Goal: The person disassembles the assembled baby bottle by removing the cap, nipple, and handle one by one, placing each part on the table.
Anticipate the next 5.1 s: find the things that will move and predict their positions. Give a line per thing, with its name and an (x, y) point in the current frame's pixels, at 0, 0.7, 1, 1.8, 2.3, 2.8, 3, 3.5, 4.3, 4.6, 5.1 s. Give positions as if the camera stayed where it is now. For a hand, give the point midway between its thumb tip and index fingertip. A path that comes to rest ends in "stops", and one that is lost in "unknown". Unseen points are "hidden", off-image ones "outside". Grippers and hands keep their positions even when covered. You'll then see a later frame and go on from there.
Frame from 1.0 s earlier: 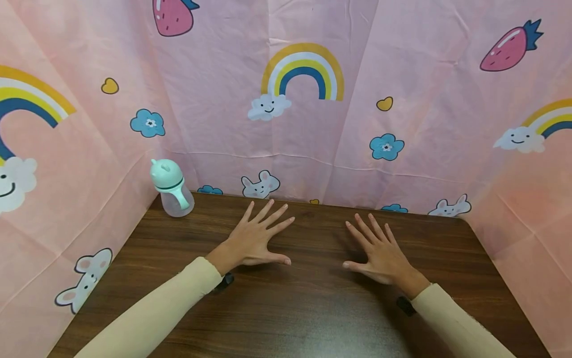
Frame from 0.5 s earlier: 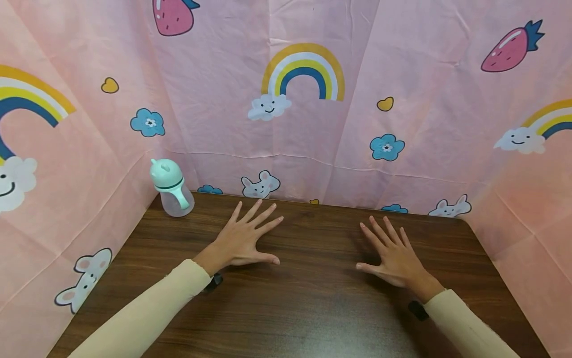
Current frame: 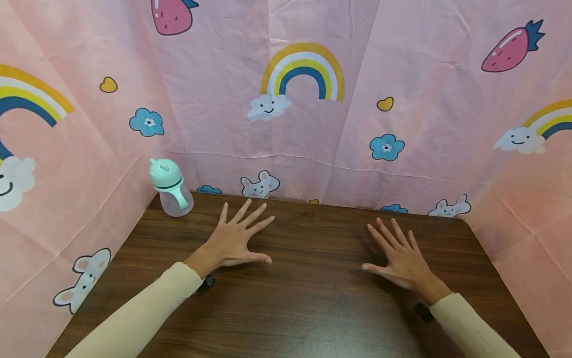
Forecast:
clear baby bottle with mint handles: (173, 195) (173, 195) (173, 195) (173, 195) (173, 195) (173, 195) (173, 195) (173, 195) (175, 196) (179, 198) (187, 203)
mint bottle cap with ears: (164, 172) (164, 172) (164, 172) (164, 172) (164, 172) (164, 172) (164, 172) (165, 172) (168, 174) (172, 177) (181, 181)
left hand: (263, 237) (257, 224) (246, 212) (198, 217) (167, 216) (153, 203) (155, 202) (161, 201) (166, 200) (173, 202) (181, 209)

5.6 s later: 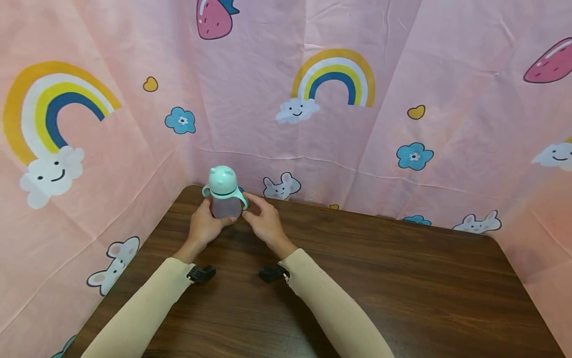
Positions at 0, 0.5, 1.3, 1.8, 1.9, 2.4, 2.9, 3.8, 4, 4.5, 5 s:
clear baby bottle with mint handles: (226, 201) (243, 203) (272, 210) (293, 213) (297, 214) (315, 218) (328, 223) (334, 225) stops
mint bottle cap with ears: (223, 179) (241, 182) (273, 186) (296, 191) (300, 192) (320, 196) (334, 200) (340, 204) stops
left hand: (217, 206) (234, 208) (257, 214) (276, 218) (280, 219) (297, 223) (310, 226) (316, 228) (317, 228) (311, 231) (308, 220)
right hand: (234, 202) (253, 203) (283, 207) (304, 211) (308, 212) (325, 216) (339, 220) (344, 221) (345, 221) (346, 219) (344, 211)

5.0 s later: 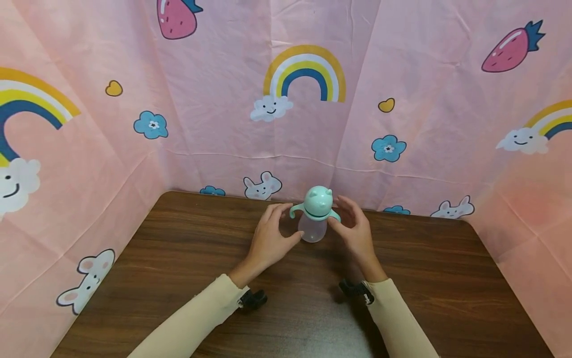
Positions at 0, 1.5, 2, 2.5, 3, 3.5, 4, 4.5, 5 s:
left hand: (289, 219) (308, 204) stops
right hand: (324, 207) (310, 195) (308, 194) (306, 193) (304, 191) stops

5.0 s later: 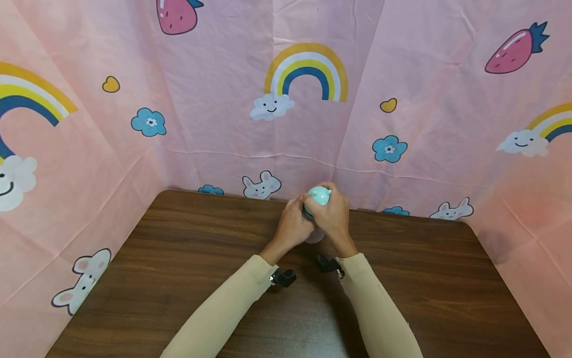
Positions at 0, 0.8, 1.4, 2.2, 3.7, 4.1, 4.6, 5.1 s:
right hand: (302, 191) (302, 191) (302, 191) (309, 197) (311, 205) stops

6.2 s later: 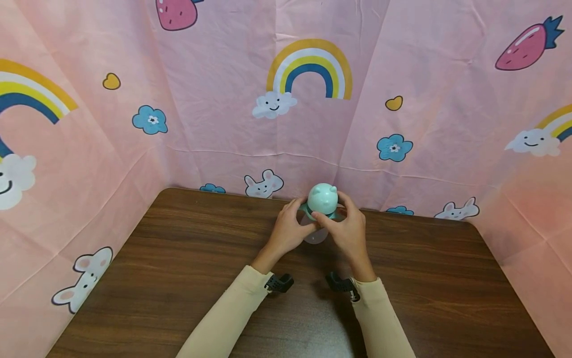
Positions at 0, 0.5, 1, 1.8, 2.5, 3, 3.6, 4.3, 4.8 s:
mint bottle cap with ears: (323, 198) (327, 194) (341, 190) (383, 193) (382, 207) (378, 217) (373, 223) stops
right hand: (313, 201) (317, 198) (332, 194) (375, 197) (373, 205) (370, 217) (365, 224) stops

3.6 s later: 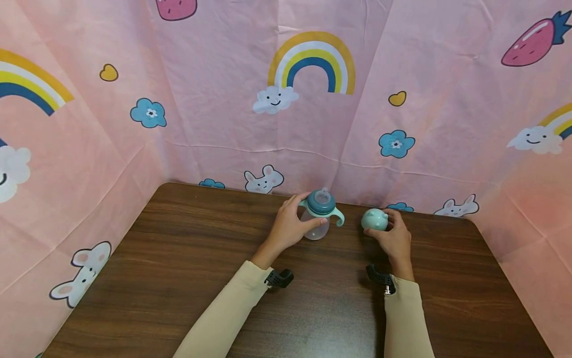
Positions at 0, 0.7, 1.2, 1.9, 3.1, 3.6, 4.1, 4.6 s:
right hand: (365, 221) (364, 222) (363, 224) (363, 224) (364, 223) (366, 209) (346, 196) (319, 200)

